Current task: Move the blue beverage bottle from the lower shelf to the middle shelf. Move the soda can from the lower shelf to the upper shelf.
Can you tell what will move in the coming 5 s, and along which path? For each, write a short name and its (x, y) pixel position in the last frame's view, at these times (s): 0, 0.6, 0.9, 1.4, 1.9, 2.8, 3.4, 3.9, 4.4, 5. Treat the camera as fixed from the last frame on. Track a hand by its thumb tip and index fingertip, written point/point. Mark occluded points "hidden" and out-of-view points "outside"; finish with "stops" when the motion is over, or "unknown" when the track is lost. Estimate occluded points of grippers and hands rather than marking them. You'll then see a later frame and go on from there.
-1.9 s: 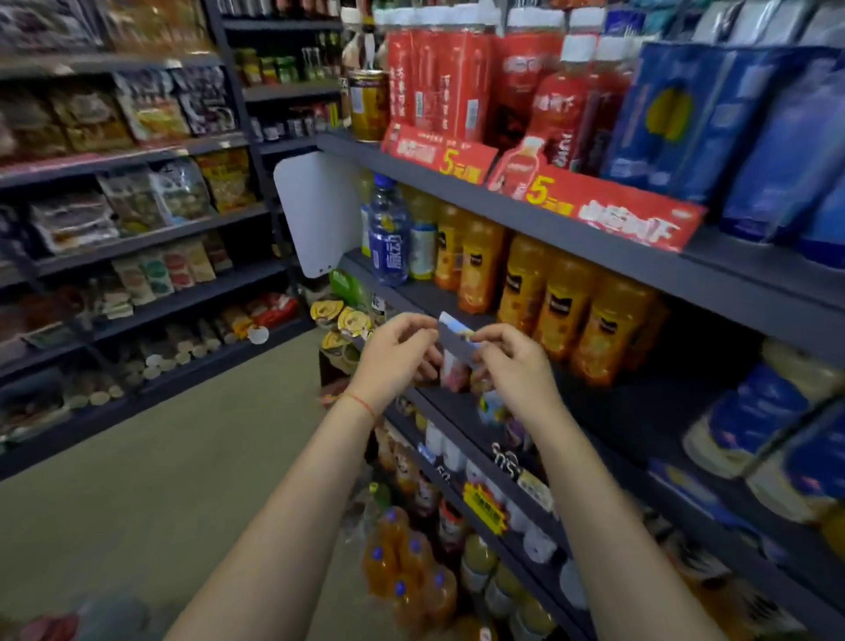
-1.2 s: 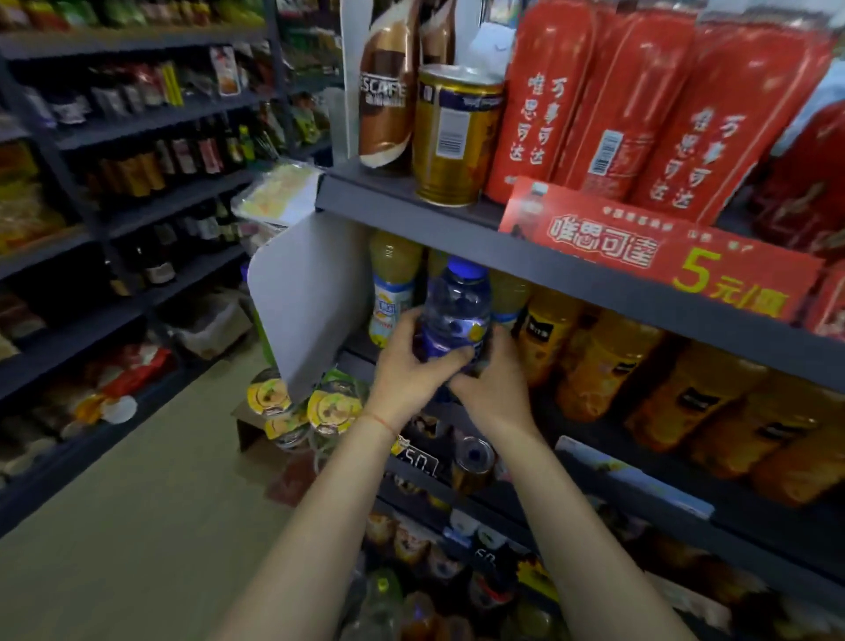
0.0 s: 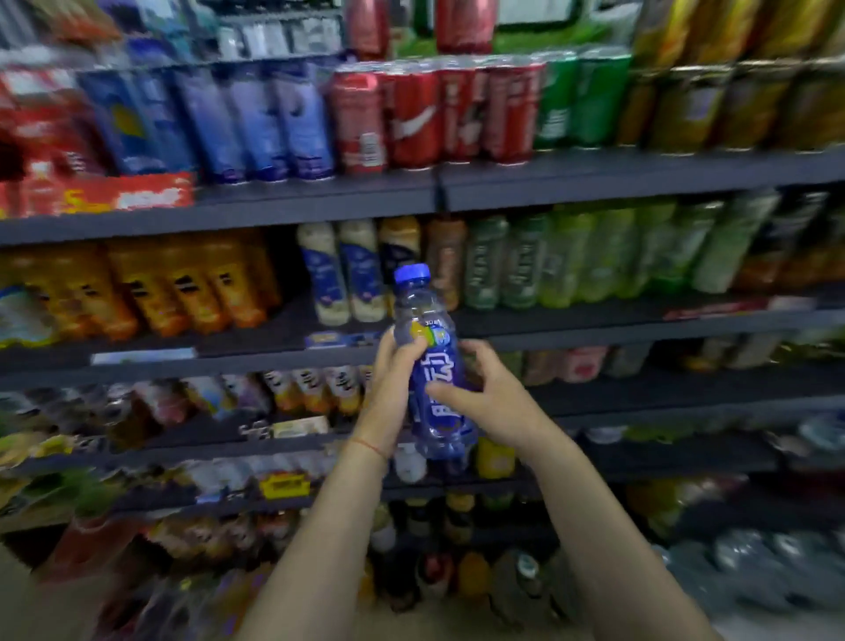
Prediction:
blue beverage bottle: (432, 366) (826, 248) outside outside outside outside outside outside hidden hidden
left hand: (432, 343)/(429, 332) (762, 237)/(773, 238) outside outside outside outside outside outside (841, 435)/outside (310, 459)/(322, 485)
right hand: (426, 388)/(441, 358) (775, 287)/(830, 230) outside outside outside outside outside outside (843, 412)/(839, 433) (343, 412)/(339, 437)

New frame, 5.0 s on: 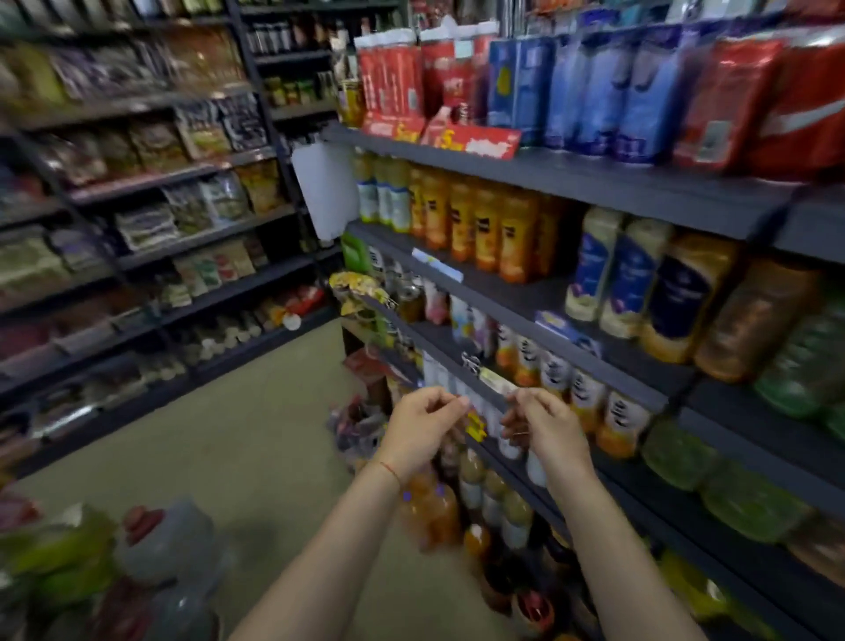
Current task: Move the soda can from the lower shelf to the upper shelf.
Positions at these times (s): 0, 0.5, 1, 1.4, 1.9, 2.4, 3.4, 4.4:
gold soda can: (411, 301) (411, 301) (408, 297) (393, 300) (399, 327) (723, 239) hidden hidden
left hand: (467, 401)/(461, 425) (374, 296)/(373, 312) (395, 294)/(403, 283) (387, 302)/(397, 299) (395, 299)/(414, 319) (696, 154)/(764, 189) unknown
right hand: (519, 390)/(502, 407) (397, 300)/(395, 299) (398, 299)/(416, 296) (386, 288)/(398, 297) (411, 305)/(408, 317) (667, 188)/(715, 186) unknown

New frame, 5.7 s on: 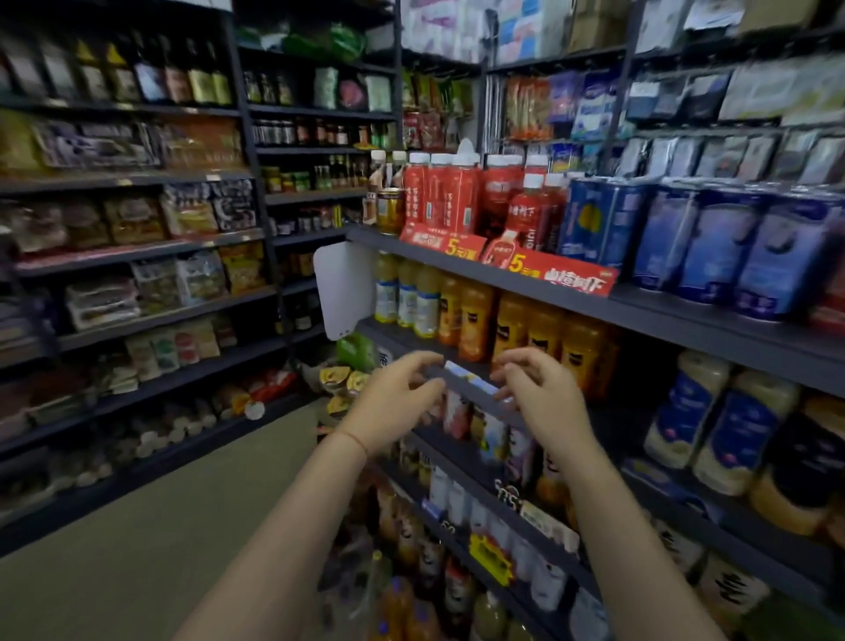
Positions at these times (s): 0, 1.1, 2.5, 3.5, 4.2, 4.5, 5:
gold soda can: (389, 211) (351, 195) outside hidden hidden hidden hidden
left hand: (441, 375)/(446, 355) (362, 253)/(369, 225) outside unknown
right hand: (509, 362)/(494, 360) (369, 211)/(383, 194) outside unknown

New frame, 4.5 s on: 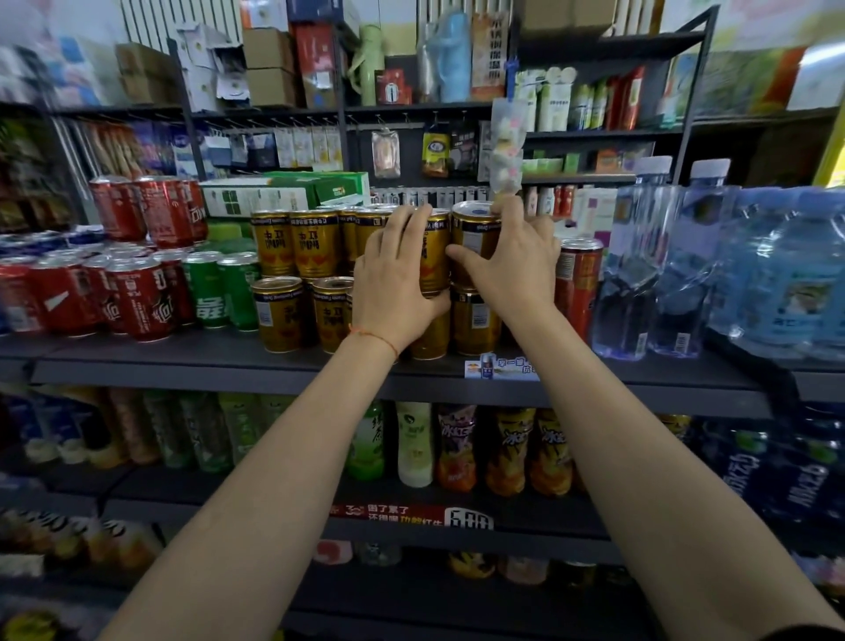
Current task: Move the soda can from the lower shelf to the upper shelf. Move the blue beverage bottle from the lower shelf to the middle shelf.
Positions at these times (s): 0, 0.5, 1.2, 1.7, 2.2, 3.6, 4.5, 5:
blue beverage bottle: (201, 630) (201, 630) (201, 630) (201, 630) (203, 630) outside outside outside
left hand: (447, 291)/(424, 208) (449, 289)/(425, 209) (207, 574)/(209, 608) outside (175, 630)/(186, 610) outside outside outside
right hand: (450, 239)/(494, 211) (470, 243)/(509, 193) (259, 556)/(263, 580) outside outside outside outside/(830, 528) outside

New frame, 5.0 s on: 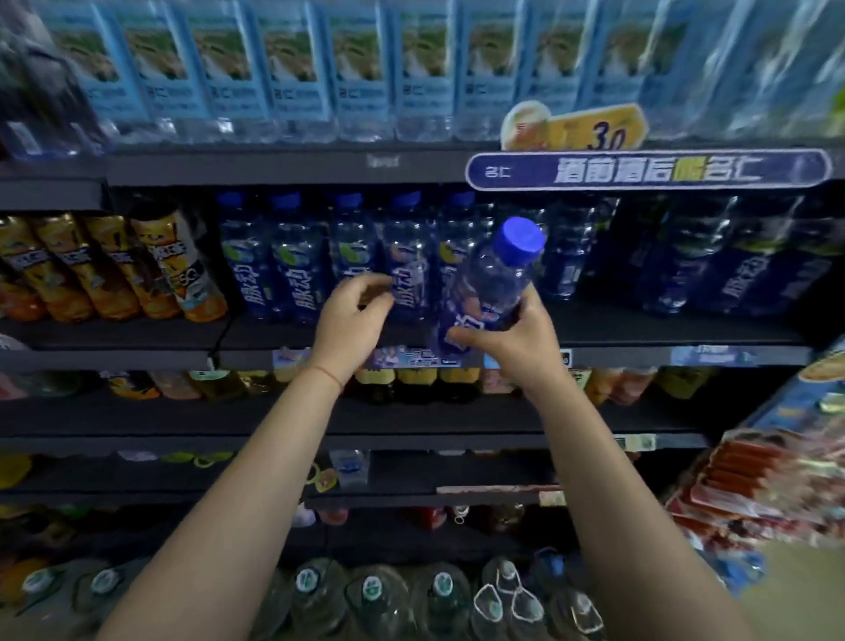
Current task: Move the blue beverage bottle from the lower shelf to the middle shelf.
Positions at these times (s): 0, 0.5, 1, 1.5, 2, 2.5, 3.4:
blue beverage bottle: (485, 291) (540, 279) (509, 266) (510, 262) (508, 259) (511, 259) (497, 266)
left hand: (391, 293)/(397, 282) (462, 288)/(474, 232) (445, 294)/(468, 235) (450, 287)/(469, 228) (452, 269)/(474, 218) (454, 273)/(477, 219) (334, 317)/(347, 309)
right hand: (451, 334)/(485, 282) (519, 317)/(542, 263) (495, 290)/(525, 263) (501, 298)/(528, 267) (498, 296)/(527, 269) (500, 297)/(530, 271) (400, 306)/(412, 294)

